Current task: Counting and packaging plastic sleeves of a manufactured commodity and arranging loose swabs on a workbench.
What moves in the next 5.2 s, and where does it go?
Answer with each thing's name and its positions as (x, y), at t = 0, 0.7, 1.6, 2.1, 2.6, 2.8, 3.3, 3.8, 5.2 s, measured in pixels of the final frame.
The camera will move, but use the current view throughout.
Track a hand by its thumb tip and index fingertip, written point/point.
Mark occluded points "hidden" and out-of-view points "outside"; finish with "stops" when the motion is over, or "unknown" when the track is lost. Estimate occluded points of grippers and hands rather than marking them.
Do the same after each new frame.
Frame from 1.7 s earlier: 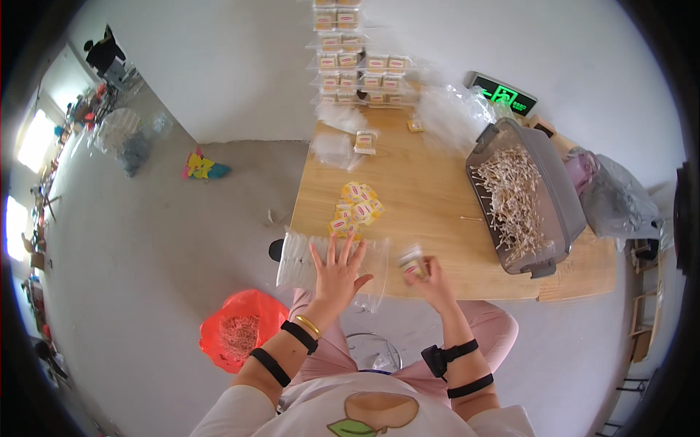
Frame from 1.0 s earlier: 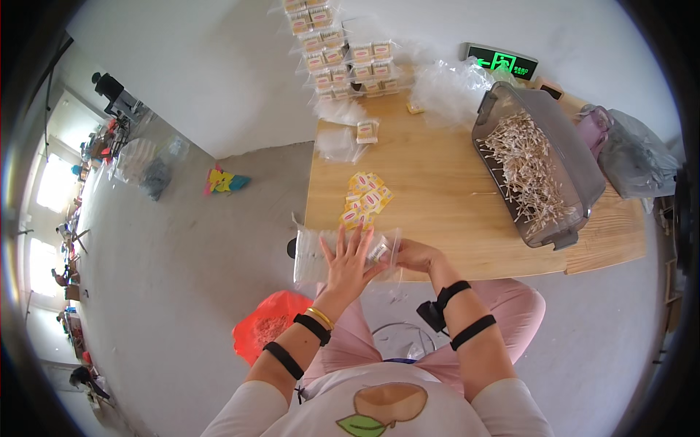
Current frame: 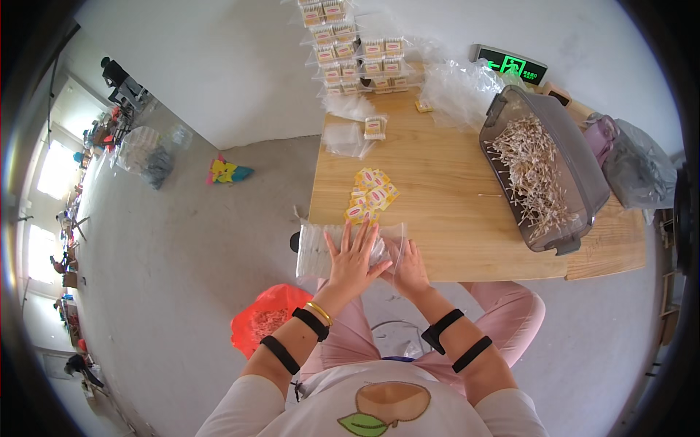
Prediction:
large clear bag of cotton swab packs: (348, 251) (349, 251) (350, 252) (350, 252) (350, 252) (350, 252) (352, 251) (342, 249) (393, 237)
small cotton swab pack with yellow label: (375, 128) (375, 128) (375, 128) (396, 126) (466, 238) (463, 243) (396, 258) hidden hidden
left hand: (389, 261)/(374, 223) (367, 264)/(355, 228) (395, 269)/(397, 237) (394, 271)/(394, 237) (391, 262)/(392, 231) (389, 259)/(389, 229) (389, 261)/(389, 230) (389, 285)/(379, 281) (446, 280)/(442, 279)
right hand: (380, 270)/(386, 237) (383, 258)/(384, 232) (393, 136)/(402, 143) (396, 130)/(403, 127) (464, 250)/(476, 233) (455, 252)/(468, 236) (391, 267)/(388, 254) (383, 270)/(375, 255) (438, 260)/(435, 248)

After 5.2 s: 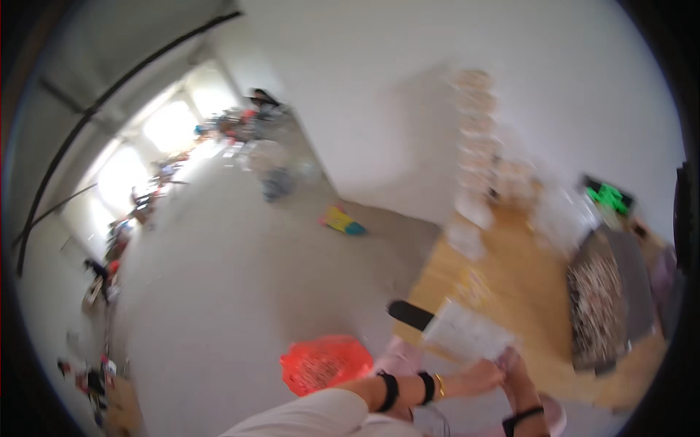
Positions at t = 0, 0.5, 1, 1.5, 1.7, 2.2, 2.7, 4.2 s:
large clear bag of cotton swab packs: (468, 334) (462, 342) (459, 342) (457, 341) (456, 340) (461, 343) (462, 347) (456, 344)
left hand: (495, 381)/(492, 379) (486, 353)/(493, 340) (482, 362)/(493, 329) (476, 366)/(496, 335) (474, 367)/(495, 337) (485, 355)/(497, 333) (449, 333)/(444, 308) (475, 375)/(484, 366)
right hand: (494, 365)/(495, 355) (484, 365)/(489, 352) (478, 367)/(481, 362) (484, 349)/(485, 343) (479, 354)/(480, 346) (483, 349)/(488, 333) (492, 351)/(492, 339) (488, 369)/(487, 353)

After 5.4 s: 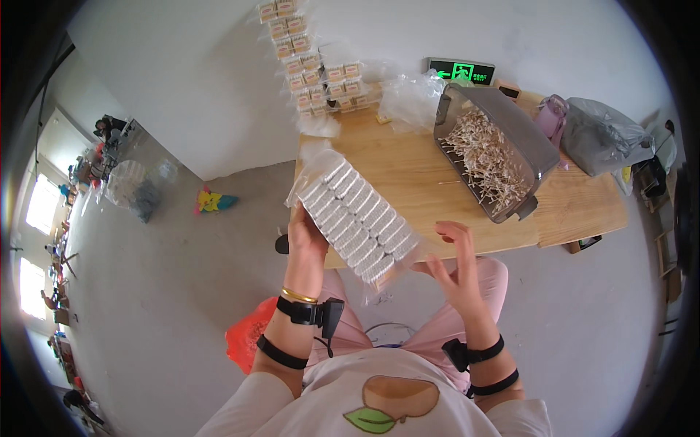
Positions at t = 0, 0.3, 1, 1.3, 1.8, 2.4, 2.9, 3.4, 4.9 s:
large clear bag of cotton swab packs: (355, 222) (364, 220) (382, 240) (385, 239) (375, 245) (373, 244) (367, 246) (370, 244) (385, 245)
left hand: (298, 200)/(315, 187) (312, 212)/(317, 205) (345, 249)/(344, 247) (347, 226)/(344, 237) (338, 241)/(337, 258) (332, 242)/(338, 251) (321, 247)/(323, 249) (325, 244)/(332, 248) (350, 242)/(354, 251)
right hand: (430, 253)/(441, 224) (408, 237)/(411, 235) (419, 240)/(428, 228) (424, 226)/(428, 223) (414, 226)/(418, 223) (414, 226)/(413, 229) (429, 241)/(426, 238) (425, 240)/(422, 235) (407, 249)/(402, 231)

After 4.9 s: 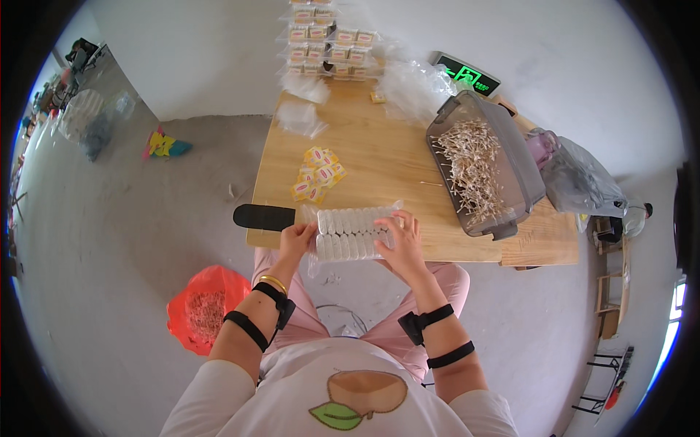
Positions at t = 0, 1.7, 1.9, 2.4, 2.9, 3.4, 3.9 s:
large clear bag of cotton swab packs: (354, 234) (359, 234) (359, 234) (361, 234) (359, 233) (348, 219) (292, 214)
left hand: (315, 223)/(317, 232) (319, 223)/(321, 230) (319, 222)/(322, 230) (319, 223)/(322, 231) (316, 222)/(319, 228) (332, 187)/(332, 192) (251, 191)/(254, 192)
right hand: (379, 244)/(378, 225) (343, 249)/(345, 226) (340, 249)/(341, 225) (330, 246)/(331, 221) (402, 239)/(408, 228) (382, 243)/(368, 242) (378, 249)/(369, 249)

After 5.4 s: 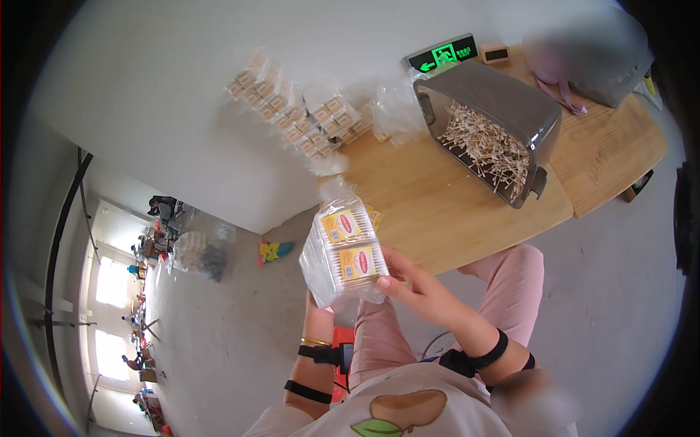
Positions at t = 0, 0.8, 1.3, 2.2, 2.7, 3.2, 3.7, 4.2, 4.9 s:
large clear bag of cotton swab packs: (343, 249) (318, 350) (331, 340) (329, 350) (335, 355) (336, 347) (338, 333) (346, 322) (341, 330)
left hand: (328, 248)/(344, 239) (315, 316)/(336, 300) (288, 314)/(294, 299) (273, 341)/(266, 322) (276, 343)/(273, 340) (280, 339)/(273, 331) (281, 323)/(279, 322) (293, 313)/(288, 298) (281, 318)/(285, 300)
right hand: (381, 280)/(371, 246) (339, 399)/(330, 345) (351, 370)/(346, 332) (362, 386)/(397, 311) (393, 412)/(417, 293) (412, 391)/(414, 277) (407, 296)/(392, 271) (425, 266)/(404, 261) (395, 262)/(358, 275)

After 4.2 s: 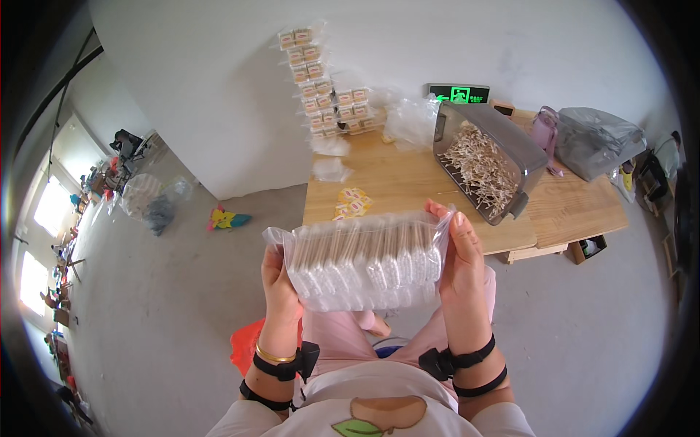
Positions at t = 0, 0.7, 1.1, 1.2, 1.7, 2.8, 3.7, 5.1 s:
large clear bag of cotton swab packs: (365, 263) (357, 271) (356, 271) (353, 270) (337, 259) (348, 270) (390, 237) (394, 241)
left hand: (297, 251)/(295, 234) (292, 248)/(299, 230) (271, 254)/(285, 248) (266, 251)/(279, 247) (267, 243)/(271, 234) (285, 247)/(291, 255) (350, 223)/(347, 229) (355, 252)/(353, 242)
right hand: (458, 215)/(440, 209) (432, 208)/(380, 224) (434, 216)/(394, 225) (430, 218)/(392, 225) (412, 236)/(383, 243) (412, 240)/(385, 246) (424, 229)/(422, 230) (428, 225)/(436, 215)

